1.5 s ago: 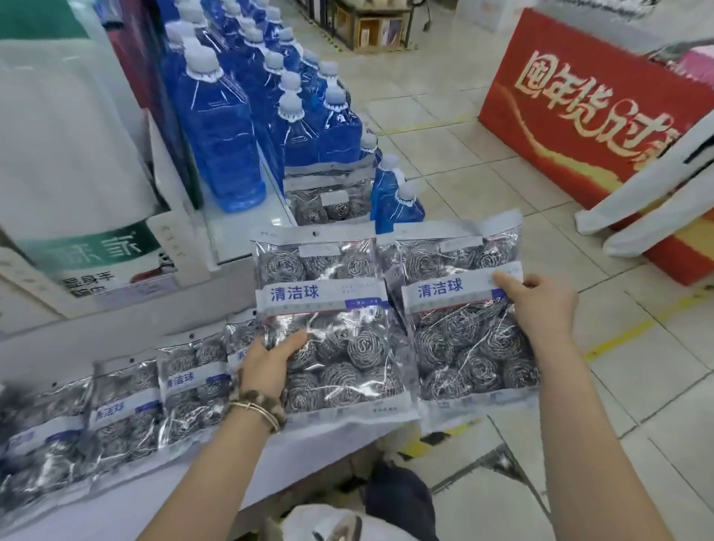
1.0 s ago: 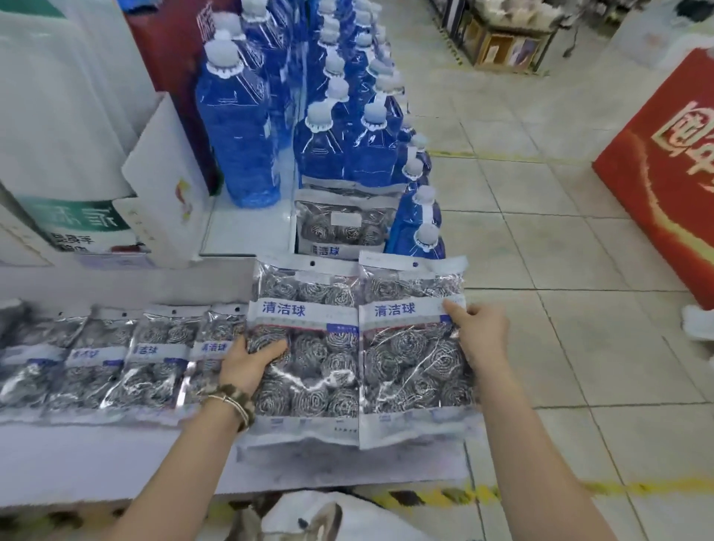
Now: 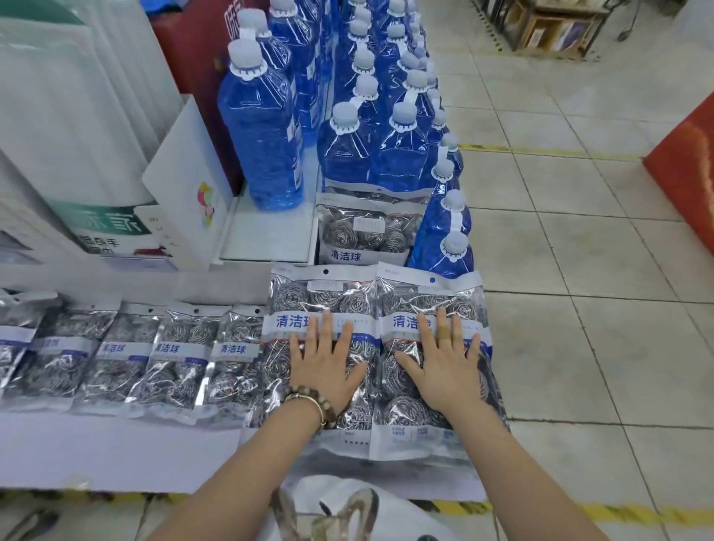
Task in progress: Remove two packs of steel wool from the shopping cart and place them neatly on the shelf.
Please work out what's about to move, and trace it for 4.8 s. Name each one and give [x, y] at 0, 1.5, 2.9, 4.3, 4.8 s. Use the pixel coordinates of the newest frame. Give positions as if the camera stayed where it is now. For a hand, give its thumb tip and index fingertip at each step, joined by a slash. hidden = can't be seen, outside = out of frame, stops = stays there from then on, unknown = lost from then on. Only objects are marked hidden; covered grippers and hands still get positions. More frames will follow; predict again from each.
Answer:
left hand: [364, 356]/[347, 315] outside outside outside outside
right hand: [402, 348]/[421, 310] [157, 490]/[148, 452] outside outside outside

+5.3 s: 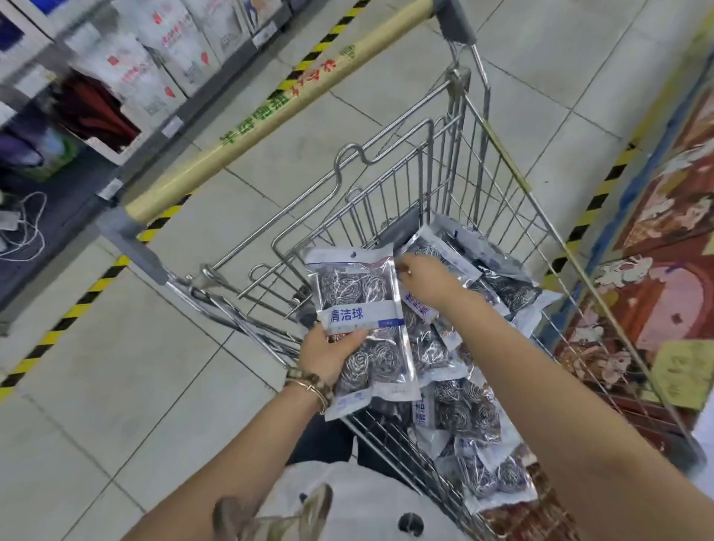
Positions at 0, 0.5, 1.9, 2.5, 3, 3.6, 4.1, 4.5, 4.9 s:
small steel wool pack: [359, 326] [359, 321] [506, 467] outside outside outside outside outside outside
small steel wool pack: [433, 292] [434, 306] outside outside outside outside outside outside outside
left hand: [368, 331]/[354, 329] [367, 329]/[355, 328] [498, 460]/[489, 437] outside outside outside outside outside outside
right hand: [400, 272]/[397, 267] [426, 320]/[438, 282] outside outside outside outside outside outside outside

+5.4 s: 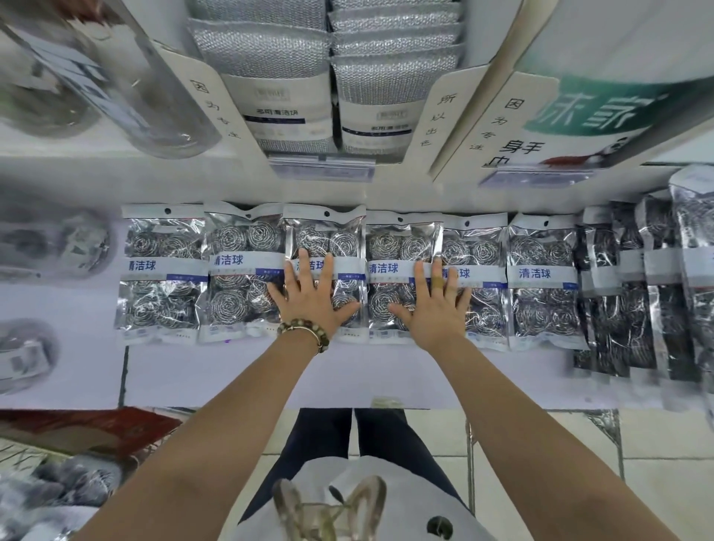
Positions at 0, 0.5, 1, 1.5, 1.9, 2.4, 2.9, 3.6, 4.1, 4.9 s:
left hand: [361, 299]/[325, 252] [356, 301]/[337, 269] [280, 366]/[253, 333] outside outside outside outside outside outside outside
right hand: [390, 299]/[421, 259] [408, 302]/[424, 271] [357, 335]/[358, 308] [128, 512]/[120, 481] outside outside outside outside outside outside

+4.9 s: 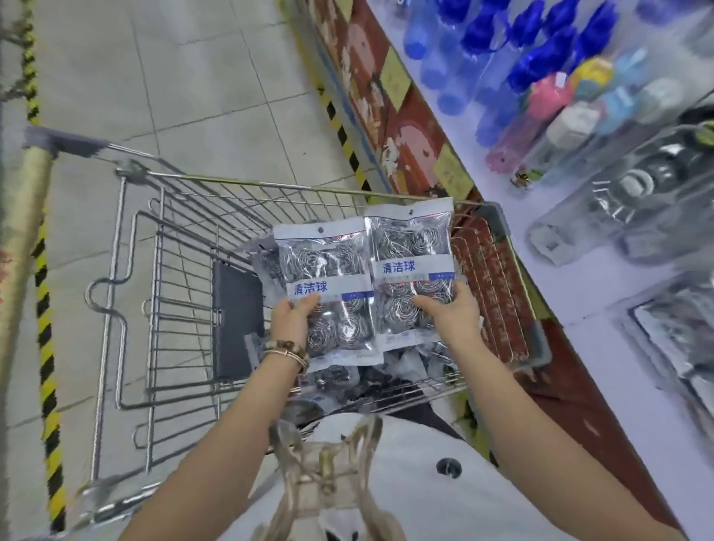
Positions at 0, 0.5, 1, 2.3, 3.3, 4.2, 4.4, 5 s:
small steel wool pack: [327, 292] [432, 314] [637, 441] outside outside outside stops
small steel wool pack: [413, 273] [527, 350] outside outside outside outside stops
left hand: [317, 291]/[311, 303] [432, 305]/[406, 306] [650, 433]/[628, 413] outside outside outside outside outside
right hand: [411, 291]/[445, 276] [521, 372]/[545, 373] outside outside outside outside outside outside

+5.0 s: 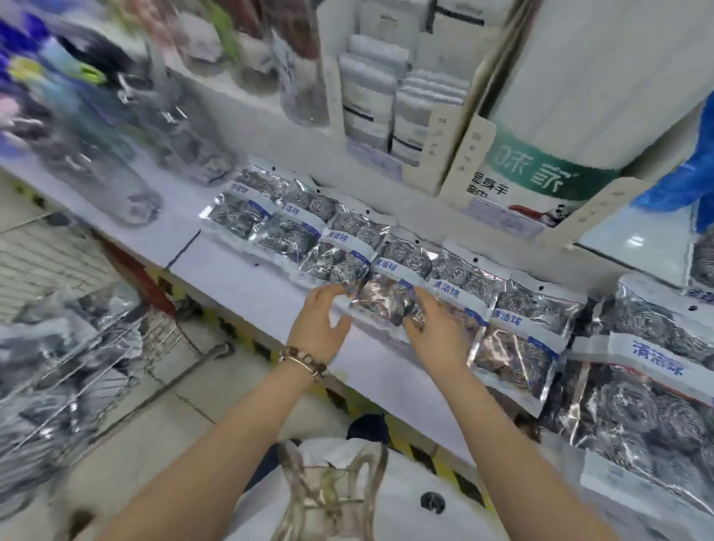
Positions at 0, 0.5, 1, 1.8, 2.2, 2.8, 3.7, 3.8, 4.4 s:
left hand: [347, 314]/[343, 287] [72, 429]/[61, 404] outside outside outside outside outside outside outside
right hand: [406, 316]/[415, 284] [150, 374]/[150, 339] outside outside outside outside outside outside outside

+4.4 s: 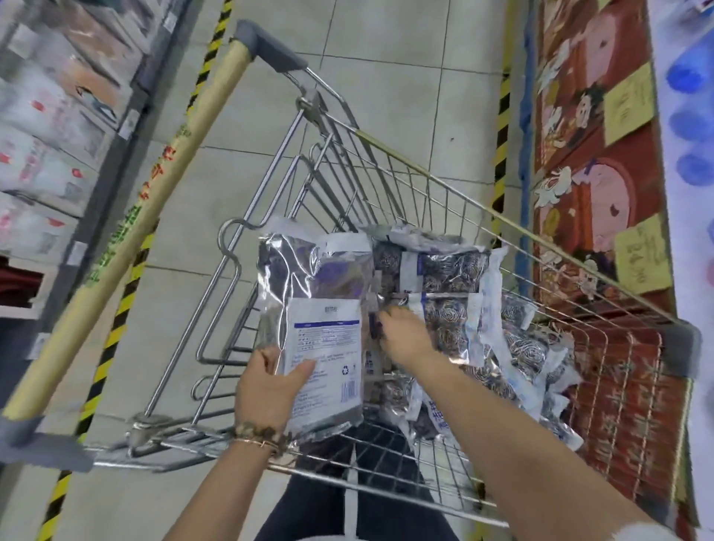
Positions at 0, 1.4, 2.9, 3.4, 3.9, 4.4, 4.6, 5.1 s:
large silver steel wool pack: [316, 335] [455, 399] outside outside outside outside outside outside
small steel wool pack: [399, 318] outside outside outside outside outside stops
left hand: [312, 359]/[288, 356] [431, 417]/[402, 388] outside outside outside outside outside outside
right hand: [388, 337]/[381, 313] outside outside outside outside outside outside outside

